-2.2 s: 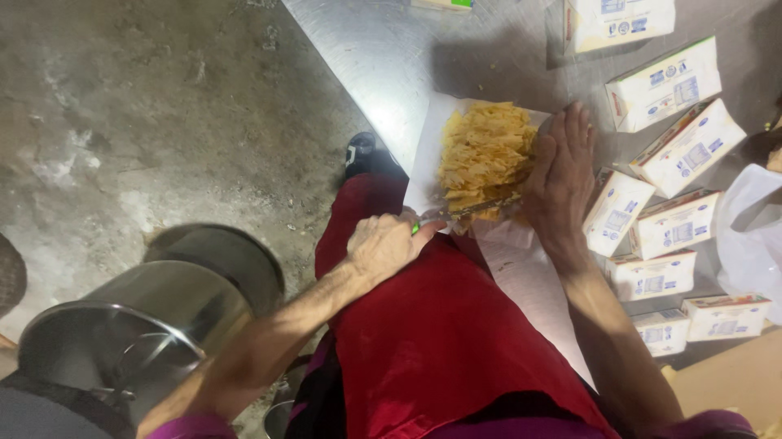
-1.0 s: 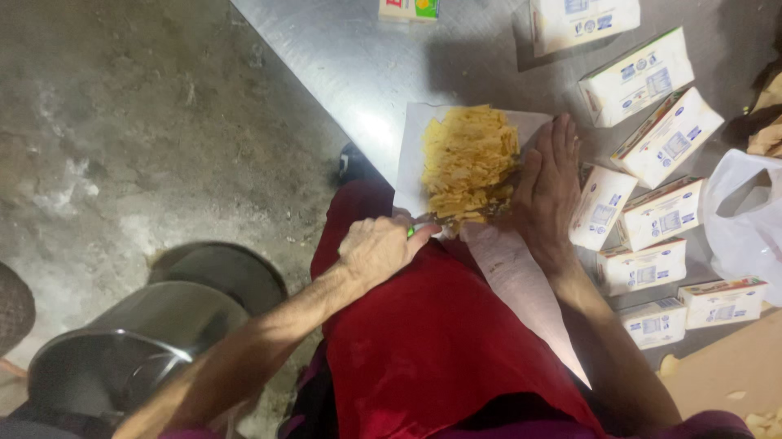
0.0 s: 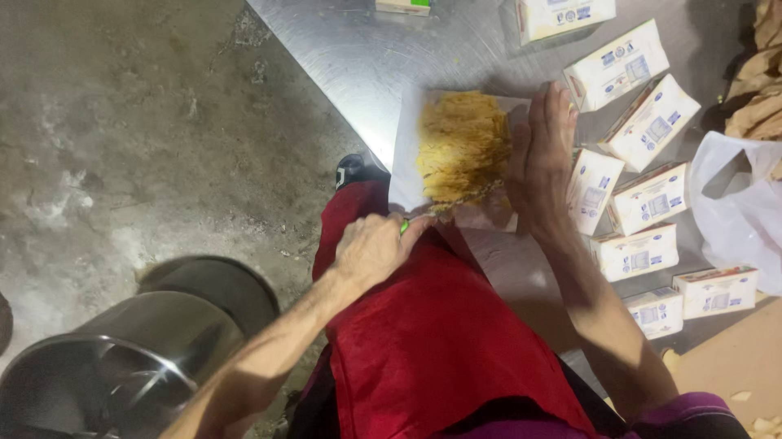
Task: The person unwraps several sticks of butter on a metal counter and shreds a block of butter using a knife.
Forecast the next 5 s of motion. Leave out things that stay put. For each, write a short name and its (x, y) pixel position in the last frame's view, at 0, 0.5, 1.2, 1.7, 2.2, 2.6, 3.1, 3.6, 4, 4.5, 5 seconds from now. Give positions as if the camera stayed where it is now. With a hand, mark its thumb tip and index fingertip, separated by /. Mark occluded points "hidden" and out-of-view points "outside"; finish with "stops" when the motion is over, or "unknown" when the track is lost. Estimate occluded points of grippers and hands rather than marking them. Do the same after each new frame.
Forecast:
green-handled knife: (464, 201) (468, 193) (466, 181) (464, 181) (461, 178) (471, 182) (468, 176) (459, 185) (462, 186) (452, 191) (461, 191)
left hand: (423, 224)/(395, 238) (436, 211)/(401, 224) (433, 202)/(399, 216) (434, 202)/(402, 218) (436, 193)/(404, 216) (429, 207)/(394, 232) (427, 205)/(400, 225) (425, 211)/(397, 232) (428, 211)/(396, 232) (420, 212)/(390, 232) (413, 222)/(387, 223)
right hand: (525, 127)/(544, 91) (529, 117)/(536, 90) (521, 112)/(540, 78) (520, 102)/(527, 79) (520, 103)/(537, 69) (579, 143)/(596, 111) (459, 216)/(477, 195) (515, 197)/(523, 195) (519, 97)/(522, 83) (514, 110)/(528, 73) (598, 161)/(618, 137)

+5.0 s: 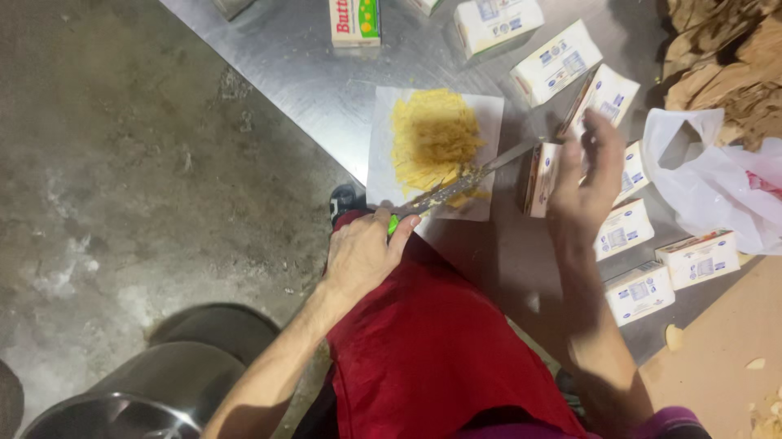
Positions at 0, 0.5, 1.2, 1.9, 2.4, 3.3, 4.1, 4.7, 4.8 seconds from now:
green-handled knife: (455, 187) (429, 187) (434, 141) (439, 58) (429, 94) (401, 78) (458, 54) (450, 109) (421, 118)
left hand: (412, 221)/(387, 225) (391, 216)/(362, 223) (380, 181)/(364, 180) (382, 113)/(364, 108) (365, 167)/(365, 136) (376, 294)/(388, 235) (373, 58)/(385, 41) (379, 100)/(376, 115) (371, 106)/(367, 121)
right hand: (577, 144)/(592, 120) (473, 141)/(516, 93) (409, 232)/(402, 204) (70, 230)/(36, 170) (499, 275)/(496, 259) (483, 227)/(502, 223) (482, 209)/(493, 212) (460, 158)/(492, 150) (412, 123)/(424, 103)

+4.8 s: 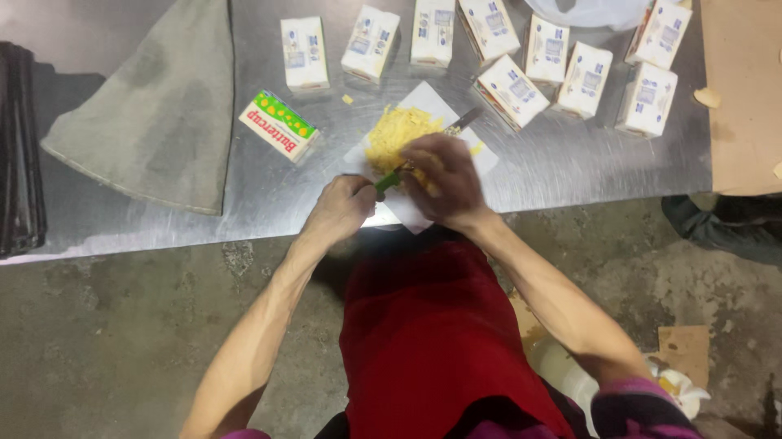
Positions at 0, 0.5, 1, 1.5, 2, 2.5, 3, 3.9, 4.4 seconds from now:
green-handled knife: (409, 167) (377, 181) (315, 208) (275, 197) (259, 200) (245, 190) (186, 122) (309, 69) (309, 69)
left hand: (369, 192)/(373, 203) (329, 219)/(341, 235) (257, 273)/(280, 270) (233, 272)/(259, 262) (230, 283)/(256, 268) (223, 276)/(245, 259) (196, 192)/(189, 171) (354, 156)/(346, 143) (365, 159)/(359, 155)
right hand: (409, 175)/(408, 157) (401, 167)/(396, 162) (413, 158)/(410, 152) (438, 153)/(419, 142) (348, 115)/(344, 104) (442, 128)/(430, 131) (464, 148)/(451, 131) (481, 169)/(489, 149) (475, 166)/(482, 172)

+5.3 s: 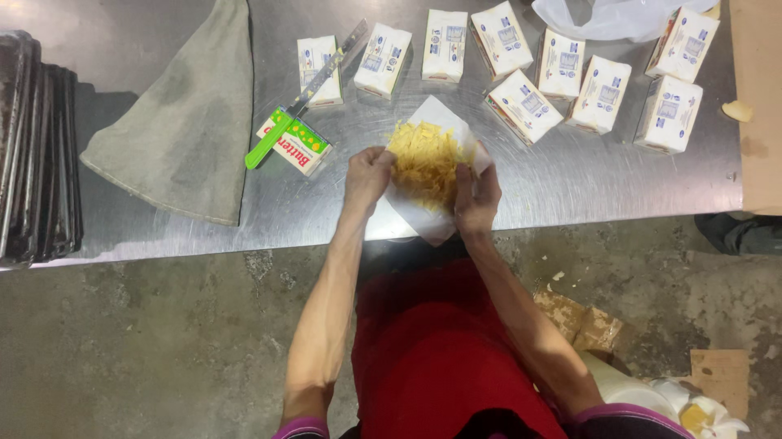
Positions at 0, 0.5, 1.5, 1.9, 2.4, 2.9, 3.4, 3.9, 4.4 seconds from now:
pile of shredded butter on white paper: (429, 163) (445, 161) (450, 154) (448, 149) (483, 145) (703, 152) (658, 158) (713, 156) (713, 156)
left hand: (387, 157)/(384, 152) (419, 165)/(423, 157) (434, 169)/(436, 161) (434, 171)/(434, 146) (471, 151)/(473, 151) (713, 132)/(716, 109) (675, 118)/(670, 112) (556, 149)/(553, 125) (391, 166)/(394, 130)
right hand: (463, 167)/(475, 148) (481, 165)/(476, 140) (481, 158)/(474, 134) (473, 159)/(464, 132) (529, 148)/(518, 124) outside/(765, 139) (758, 168)/(742, 161) outside (547, 280)/(521, 277)

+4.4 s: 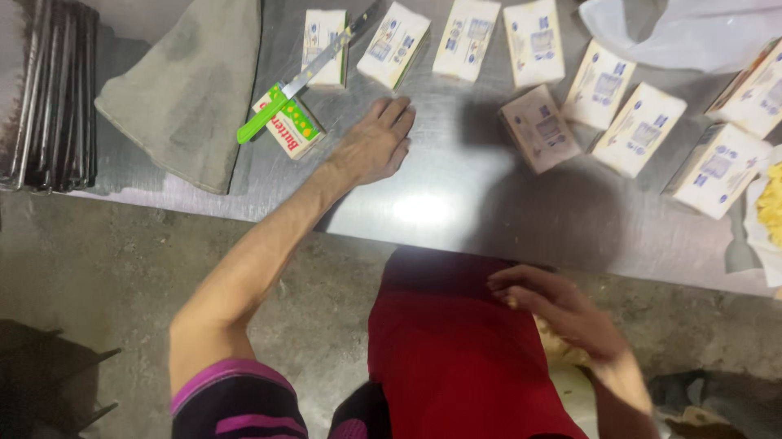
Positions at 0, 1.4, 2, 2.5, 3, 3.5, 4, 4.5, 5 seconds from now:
butter block in white wrapper: (540, 128) (540, 128) (540, 128) (540, 128) (539, 121) (494, 122) (486, 147) (487, 143) (490, 169)
left hand: (399, 143)/(407, 107) outside outside outside (533, 175)/(507, 84) (502, 153)/(505, 111) (460, 153)/(464, 136) (488, 170)/(470, 156) (452, 161)/(462, 117)
right hand: (516, 290)/(497, 279) outside outside outside (535, 143)/(547, 113) (495, 148)/(520, 140) (488, 184)/(490, 184) (482, 173)/(484, 171) (522, 178)/(549, 146)

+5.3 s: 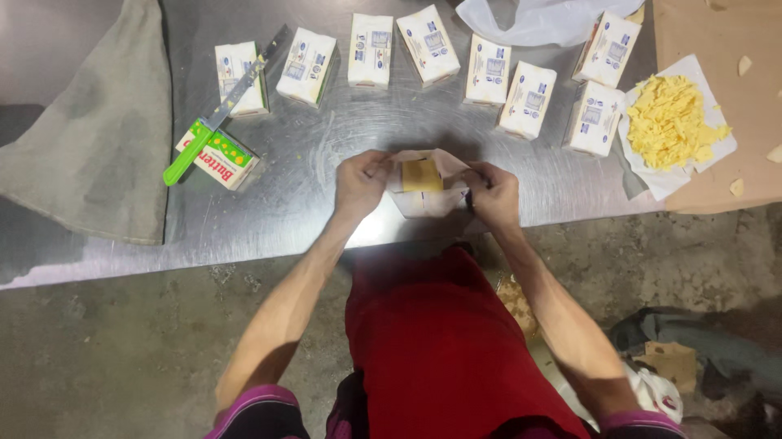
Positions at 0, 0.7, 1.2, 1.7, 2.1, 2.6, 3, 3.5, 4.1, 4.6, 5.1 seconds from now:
butter block in white wrapper: (422, 180) (431, 177) (422, 173) (425, 151) (411, 151) (411, 159) (410, 160) (410, 165) (411, 167) (404, 170) (404, 167)
left hand: (386, 165)/(391, 157) (403, 142)/(410, 137) (398, 154)/(407, 149) (409, 189)/(404, 160) (403, 196)/(399, 176) (371, 202)/(366, 180) (389, 204)/(388, 200) (390, 217)/(390, 219) (415, 210)/(412, 196) (410, 216)/(407, 199) (415, 205)/(415, 187)
right hand: (465, 176)/(463, 165) (471, 156)/(462, 153) (446, 143)/(441, 142) (438, 200)/(439, 168) (447, 202)/(454, 174) (449, 190)/(453, 188) (439, 197)/(446, 198) (447, 207)/(434, 196) (423, 219)/(425, 157) (416, 212)/(415, 161) (416, 210)/(414, 158)

